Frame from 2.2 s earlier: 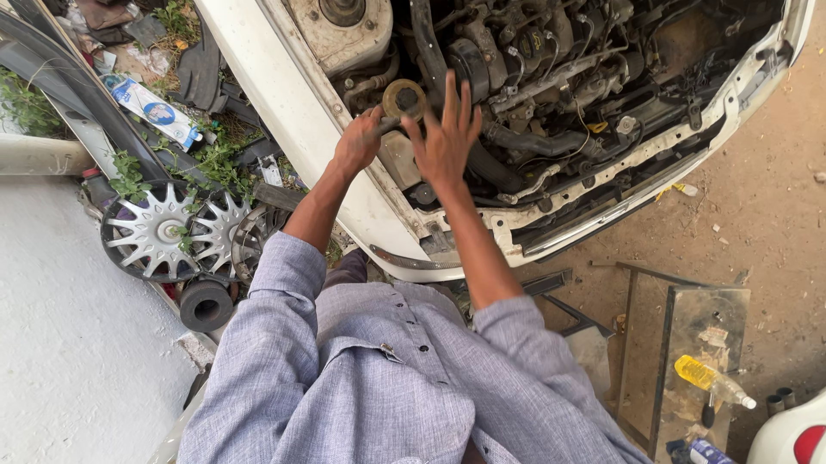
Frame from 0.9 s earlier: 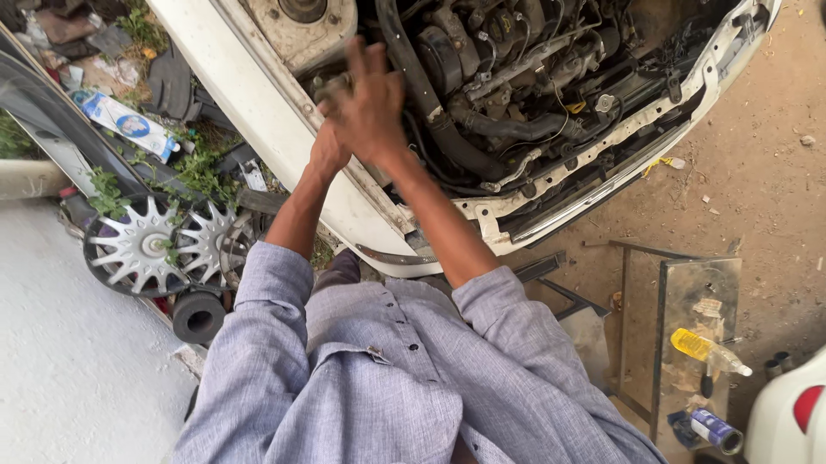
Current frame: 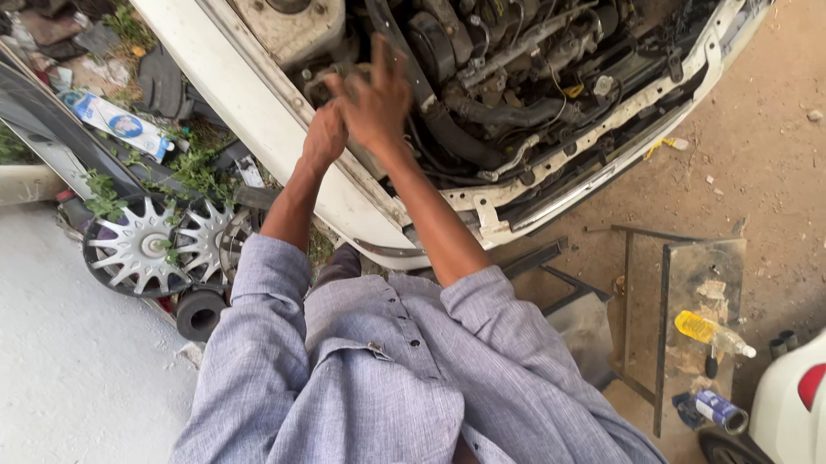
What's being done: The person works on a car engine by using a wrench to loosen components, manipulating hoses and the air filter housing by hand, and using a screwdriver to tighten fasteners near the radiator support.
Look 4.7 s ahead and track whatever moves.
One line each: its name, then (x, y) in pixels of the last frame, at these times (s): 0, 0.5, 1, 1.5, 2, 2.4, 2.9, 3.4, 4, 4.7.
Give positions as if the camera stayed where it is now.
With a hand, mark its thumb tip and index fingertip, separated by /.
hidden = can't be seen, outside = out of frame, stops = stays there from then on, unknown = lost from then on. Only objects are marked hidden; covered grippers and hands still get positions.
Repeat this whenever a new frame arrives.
metal T-handle socket wrench: (338, 93) (422, 216) (523, 259) (656, 289) (656, 287) (777, 237) outside outside outside outside
left hand: (352, 119)/(350, 103) (394, 195)/(402, 188) (512, 265)/(517, 250) (481, 238)/(475, 217) (547, 235)/(537, 225) (578, 215)/(566, 207) (737, 119)/(724, 115) (703, 87)/(690, 88) (728, 149)/(715, 151) outside/(816, 143)
right hand: (326, 84)/(346, 73) (438, 249)/(471, 212) (541, 268)/(529, 262) (652, 297)/(649, 293) (671, 299)/(665, 294) (791, 250)/(786, 247) outside outside outside outside

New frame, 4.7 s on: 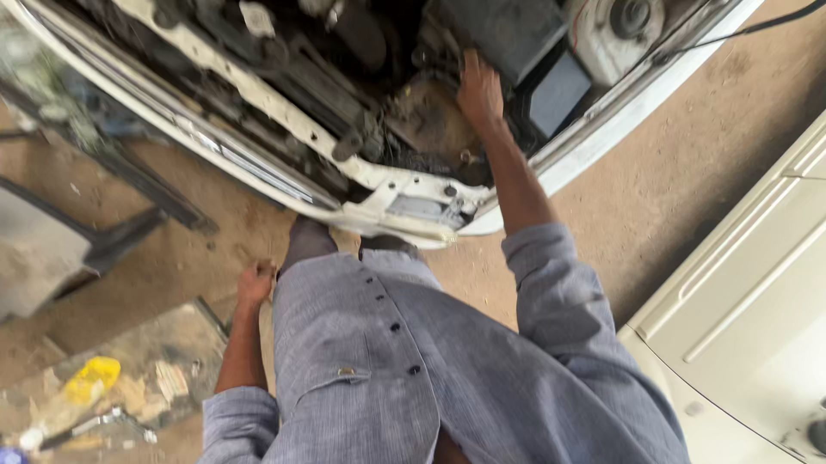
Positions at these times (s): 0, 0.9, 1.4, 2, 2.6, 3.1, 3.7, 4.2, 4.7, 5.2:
metal T-handle socket wrench: (456, 52) (441, 36) (438, 31) (435, 26) (439, 36) (443, 43) (456, 49) (435, 33) (458, 39) (444, 29)
left hand: (276, 266)/(275, 262) (299, 270)/(295, 266) (299, 274)/(295, 270) (300, 280)/(298, 276) (303, 277)/(300, 274) (304, 277)/(301, 272) (299, 271)/(296, 266) (298, 268)/(295, 263) (298, 264)/(295, 260) (297, 255)/(293, 251)
right hand: (465, 73)/(467, 52) (459, 56)/(453, 32) (456, 47)/(450, 24) (457, 40)/(445, 15) unknown

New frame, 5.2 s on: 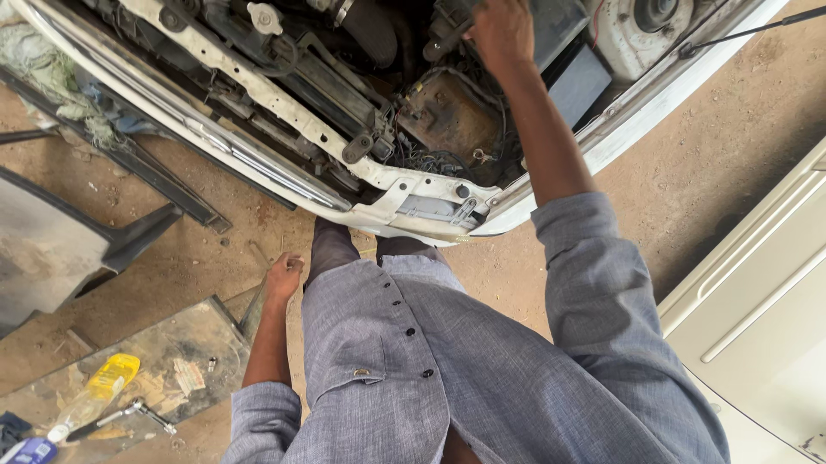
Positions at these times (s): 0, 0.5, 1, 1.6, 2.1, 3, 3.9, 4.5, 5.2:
metal T-handle socket wrench: (462, 31) (458, 22) (466, 37) (465, 37) (453, 31) (447, 39) (455, 37) (475, 22) (444, 3)
right hand: (464, 33)/(479, 18) (462, 24)/(453, 3) (467, 11)/outside (462, 33)/(492, 16) (465, 23)/outside (461, 37)/(457, 17) (450, 40)/(461, 10) outside (463, 28)/outside

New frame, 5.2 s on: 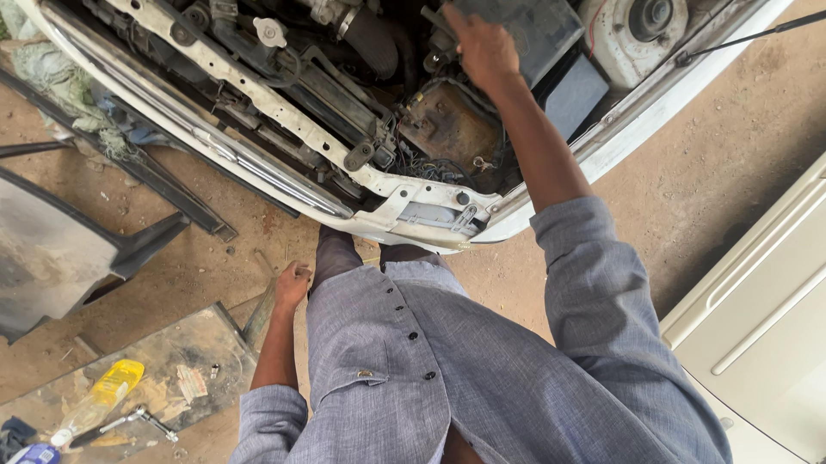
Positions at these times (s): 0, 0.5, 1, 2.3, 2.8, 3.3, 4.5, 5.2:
metal T-handle socket wrench: (445, 27) (434, 46) (473, 64) (455, 52) (464, 37) (446, 43) (475, 57) (469, 24)
right hand: (463, 49)/(456, 8) (448, 59)/(457, 48) (502, 51)/(518, 46) (460, 40)/(473, 29) (474, 34)/(481, 9) (458, 35)/(475, 10) (480, 29)/(483, 9) (459, 36)/(467, 18)

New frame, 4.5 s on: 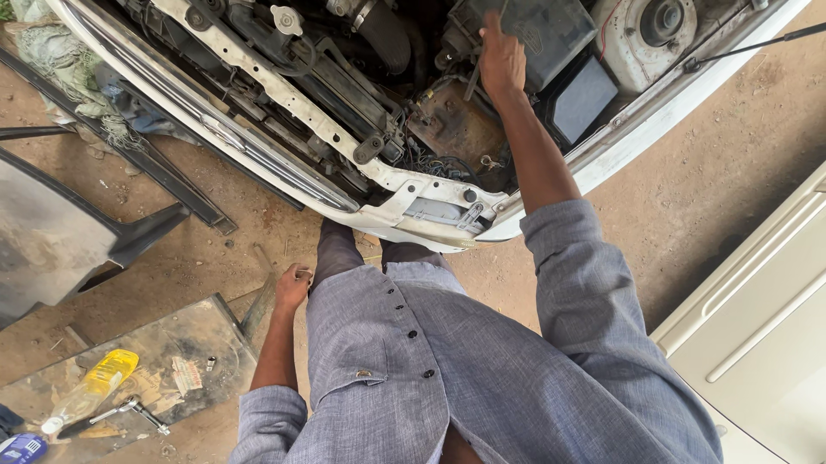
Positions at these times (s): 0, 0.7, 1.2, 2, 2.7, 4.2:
metal T-handle socket wrench: (480, 62) (476, 30) (452, 35) (463, 40) (472, 59) (480, 53)
right hand: (486, 35)/(490, 16) (465, 41)/(474, 24) (447, 62)/(459, 42) (465, 43)/(481, 39) (487, 45)/(475, 32) (491, 51)/(472, 30)

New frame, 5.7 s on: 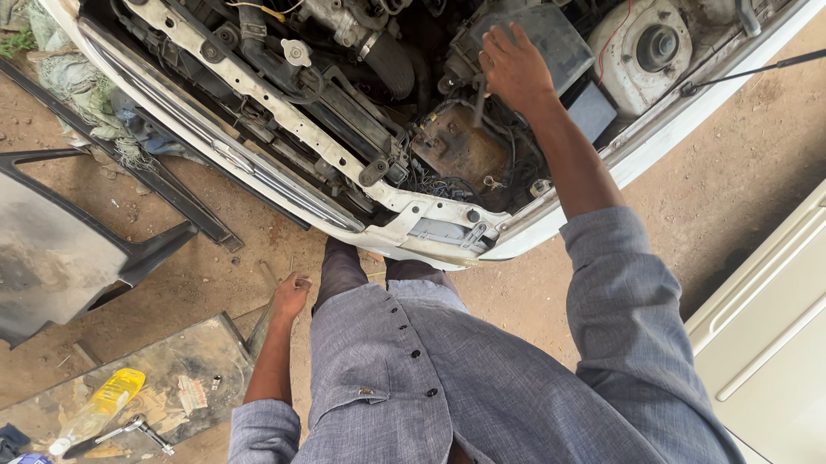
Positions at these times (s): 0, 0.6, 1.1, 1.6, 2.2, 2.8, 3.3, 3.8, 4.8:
metal T-handle socket wrench: (483, 90) (490, 72) (485, 82) (466, 78) (476, 67) (442, 27) (476, 22) (476, 33) (470, 19)
left hand: (311, 277)/(308, 271) (310, 272)/(306, 267) (307, 269)/(304, 262) (308, 265)/(305, 257) (304, 252)/(301, 245) (303, 238)/(301, 233) stops
right hand: (489, 92)/(490, 52) (478, 65)/(492, 45) (496, 78)/(491, 58) (461, 44)/(499, 20) (480, 80)/(477, 30) (446, 40)/(475, 24) (482, 11)/(494, 9) (473, 39)/(495, 26) (480, 45)/(472, 21)

